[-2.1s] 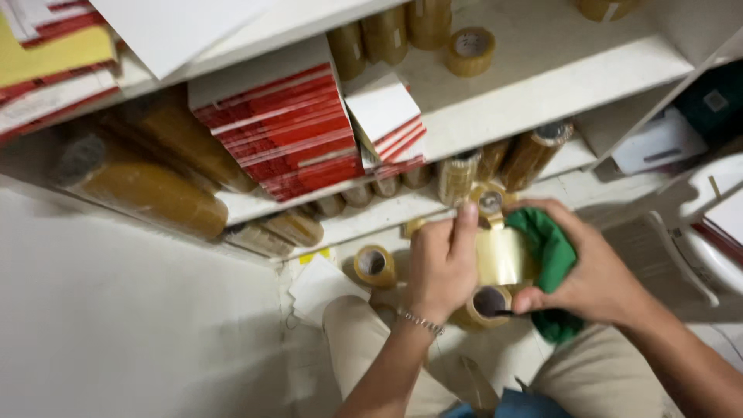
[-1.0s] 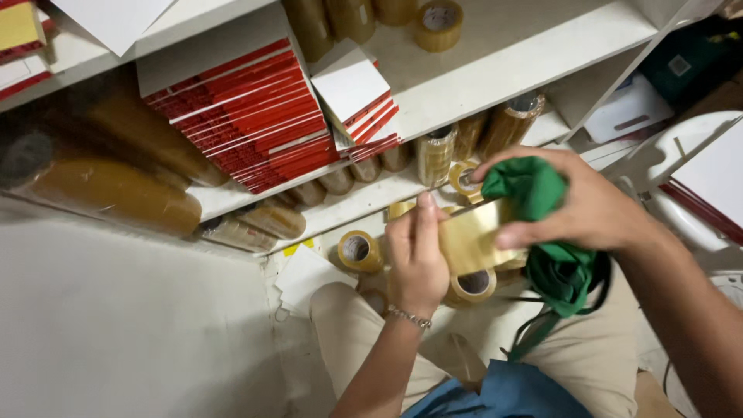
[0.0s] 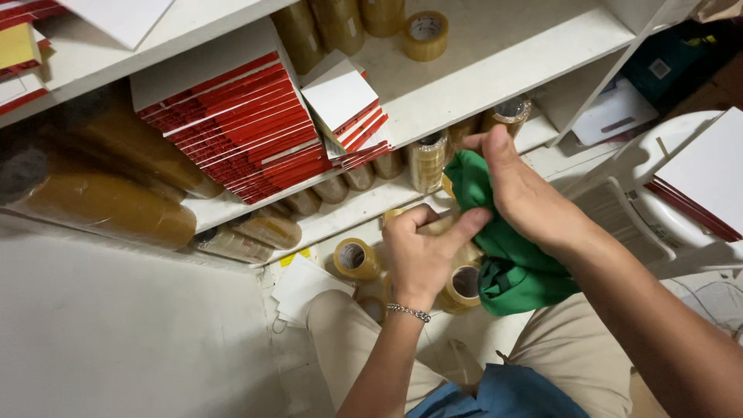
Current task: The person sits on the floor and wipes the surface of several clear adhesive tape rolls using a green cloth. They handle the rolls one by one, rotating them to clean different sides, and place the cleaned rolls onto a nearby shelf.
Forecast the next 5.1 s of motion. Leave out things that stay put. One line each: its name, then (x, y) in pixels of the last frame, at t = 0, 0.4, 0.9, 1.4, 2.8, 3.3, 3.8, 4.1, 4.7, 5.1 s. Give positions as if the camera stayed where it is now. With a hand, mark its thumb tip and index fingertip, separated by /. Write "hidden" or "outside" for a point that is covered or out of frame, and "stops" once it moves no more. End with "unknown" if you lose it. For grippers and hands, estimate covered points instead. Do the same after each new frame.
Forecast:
green cloth: (505, 246) (504, 225) (590, 146) (511, 188) (552, 171) (543, 165) (549, 158) (549, 158) (564, 163) (532, 176)
clear tape roll: (457, 238) (450, 229) (473, 225) (465, 246) (478, 234) (477, 240) (480, 222) (491, 227) (491, 228) (487, 233)
left hand: (482, 220)/(434, 256) (454, 214)/(428, 248) (452, 197)/(432, 248) (445, 199)/(424, 259) (440, 189)/(440, 234) (410, 171)/(453, 231) (420, 184)/(447, 230) (428, 163)/(452, 221) (388, 183)/(434, 231) (504, 190)/(470, 258)
right hand: (492, 148)/(461, 160) (500, 279)/(507, 146) (548, 210)/(554, 159) (501, 233)/(492, 174) (542, 229)/(519, 169) (539, 221)/(520, 164) (556, 213)/(527, 165) (543, 206)/(517, 151) (582, 215)/(539, 174) (529, 226)/(517, 142)

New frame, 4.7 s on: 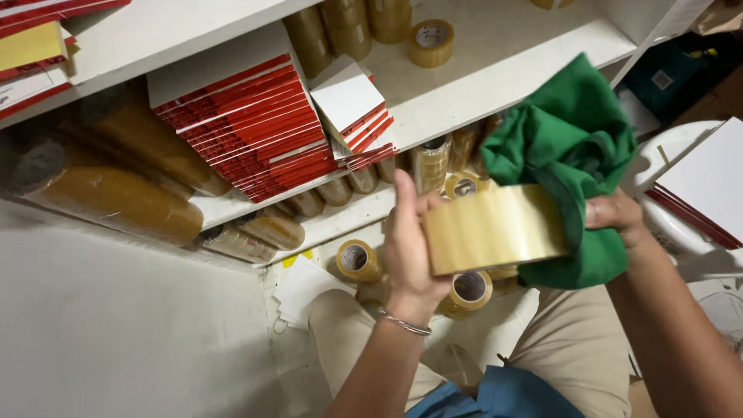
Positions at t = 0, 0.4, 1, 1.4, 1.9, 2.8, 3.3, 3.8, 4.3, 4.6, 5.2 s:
green cloth: (569, 168) (537, 180) (548, 178) (547, 178) (519, 195) (531, 182) (562, 167) (554, 168) (546, 187) (548, 200) (584, 164)
clear tape roll: (496, 229) (492, 233) (486, 242) (483, 234) (457, 249) (465, 238) (478, 248) (481, 240) (480, 245) (479, 250) (504, 246)
left hand: (397, 183)/(441, 230) (510, 188)/(476, 255) (446, 176)/(458, 240) (463, 186)/(459, 244) (413, 185)/(450, 239) (426, 177)/(441, 238) (399, 182)/(449, 240) (430, 173)/(462, 233) (464, 186)/(470, 238) (448, 184)/(460, 247) (437, 164)/(467, 244)
right hand: (586, 219)/(544, 179) (533, 228)/(523, 147) (535, 241)/(519, 164) (534, 233)/(523, 163) (518, 252)/(505, 170) (517, 243)/(510, 167) (553, 245)/(531, 166) (542, 243)/(526, 166) (548, 246)/(534, 165) (548, 266)/(532, 159) (547, 231)/(534, 137)

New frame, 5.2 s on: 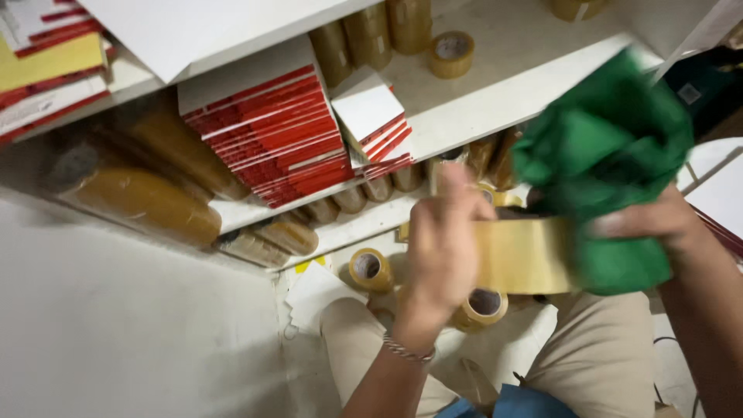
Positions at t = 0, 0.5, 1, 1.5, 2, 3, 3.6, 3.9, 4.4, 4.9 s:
green cloth: (607, 172) (564, 195) (585, 180) (551, 192) (563, 171) (571, 178) (570, 163) (551, 176) (525, 203) (543, 197)
clear tape roll: (522, 253) (498, 249) (512, 253) (481, 243) hidden hidden (496, 230) (497, 252) (463, 258) (483, 257)
left hand: (456, 168)/(484, 250) (456, 173)/(490, 235) (469, 173)/(488, 242) (456, 175)/(457, 243) (492, 174)/(477, 250) (487, 178)/(481, 254) (422, 173)/(460, 234) (449, 180)/(470, 238) (435, 188)/(442, 251) (493, 186)/(492, 235)
right hand: (566, 239)/(555, 142) (569, 261)/(545, 176) (583, 240)/(565, 163) (547, 253)/(530, 166) (540, 238)/(533, 141) (558, 239)/(549, 153) (577, 217)/(545, 169) (549, 222)/(527, 166) (522, 257)/(509, 178) (536, 246)/(527, 171)

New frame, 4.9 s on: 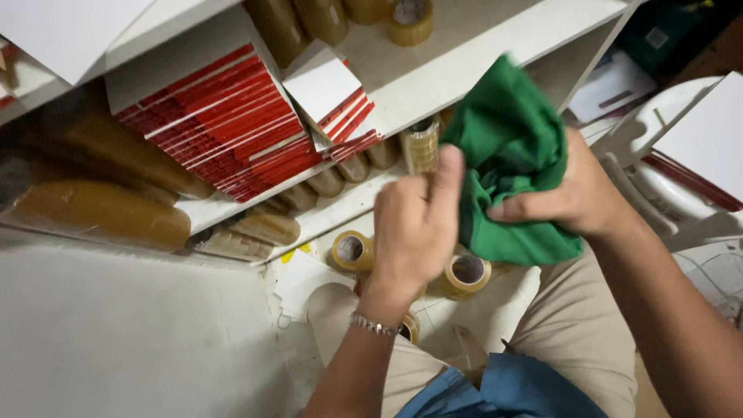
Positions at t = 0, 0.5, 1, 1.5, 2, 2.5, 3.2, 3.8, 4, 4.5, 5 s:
green cloth: (509, 165) (533, 160) (479, 274) (467, 253) stops
clear tape roll: (450, 234) (469, 230) (447, 196) (445, 179) (537, 125) (546, 34) outside outside outside hidden hidden
left hand: (444, 160)/(454, 212) (388, 181)/(427, 230) (433, 214)/(425, 213) (461, 210)/(441, 199) (544, 146)/(514, 108) (545, 45)/(517, 16) outside outside outside (510, 78)/(481, 43) (459, 190)/(439, 165)
right hand: (499, 217)/(485, 139) (526, 193)/(508, 183) (466, 232)/(483, 214) (478, 184)/(480, 174) (549, 167)/(562, 105) (542, 78)/(576, 25) outside outside (549, 16)/outside (529, 75)/(559, 40) (463, 230)/(488, 198)

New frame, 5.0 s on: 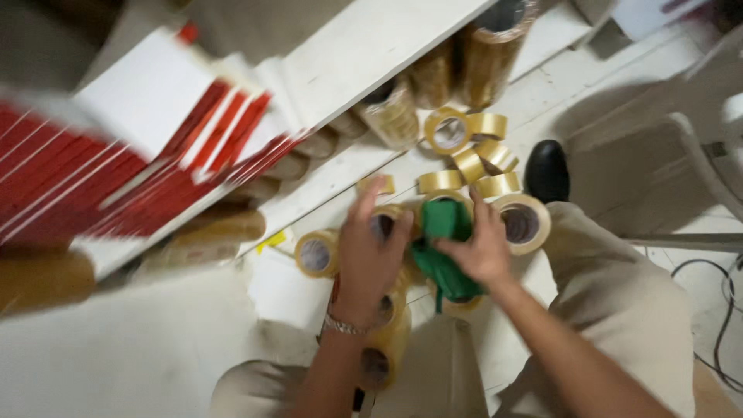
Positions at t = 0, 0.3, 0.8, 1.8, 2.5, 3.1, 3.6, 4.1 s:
green cloth: (446, 242) (447, 233) (425, 240) (416, 275) (478, 199) (387, 262) (353, 309) (448, 331)
clear tape roll: (388, 304) (388, 304) (388, 304) (388, 304) (376, 292) hidden hidden (414, 339)
left hand: (413, 223)/(381, 185) (393, 316)/(369, 290) (467, 299)/(417, 244) (369, 348)/(371, 289) (424, 323)/(392, 288) (393, 288)/(390, 261) (341, 308)/(367, 311) (304, 359)/(356, 396)
right hand: (437, 248)/(474, 194) (444, 268)/(468, 219) (492, 222)/(452, 204) (355, 322)/(354, 309) (467, 210)/(482, 177) (382, 313)/(400, 227) (352, 368)/(367, 254) (421, 385)/(400, 255)

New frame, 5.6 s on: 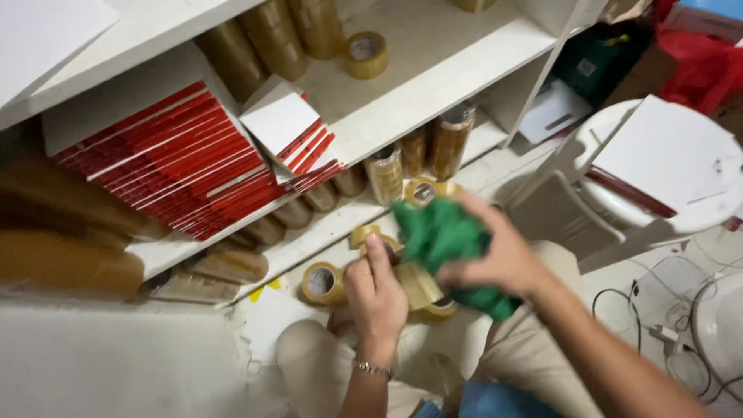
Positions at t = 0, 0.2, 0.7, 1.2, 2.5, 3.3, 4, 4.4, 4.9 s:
green cloth: (450, 246) (466, 255) (485, 252) (433, 279) (457, 258) (453, 259) (461, 250) (434, 254) (447, 256)
clear tape roll: (418, 284) (424, 297) (435, 289) hidden (418, 311) (412, 298) (421, 290) (397, 291) (402, 310)
left hand: (375, 245)/(403, 279) (374, 255)/(403, 290) (376, 252)/(404, 281) (373, 257)/(394, 290) (354, 271)/(389, 307) (370, 266)/(399, 301) (378, 263)/(400, 299) (342, 256)/(378, 291) (327, 281)/(374, 321)
right hand: (442, 287)/(428, 219) (456, 286)/(435, 218) (489, 268)/(460, 207) (433, 318)/(423, 230) (453, 288)/(433, 221) (446, 296)/(434, 226) (457, 265)/(436, 208) (423, 289)/(406, 209) (458, 286)/(421, 211)

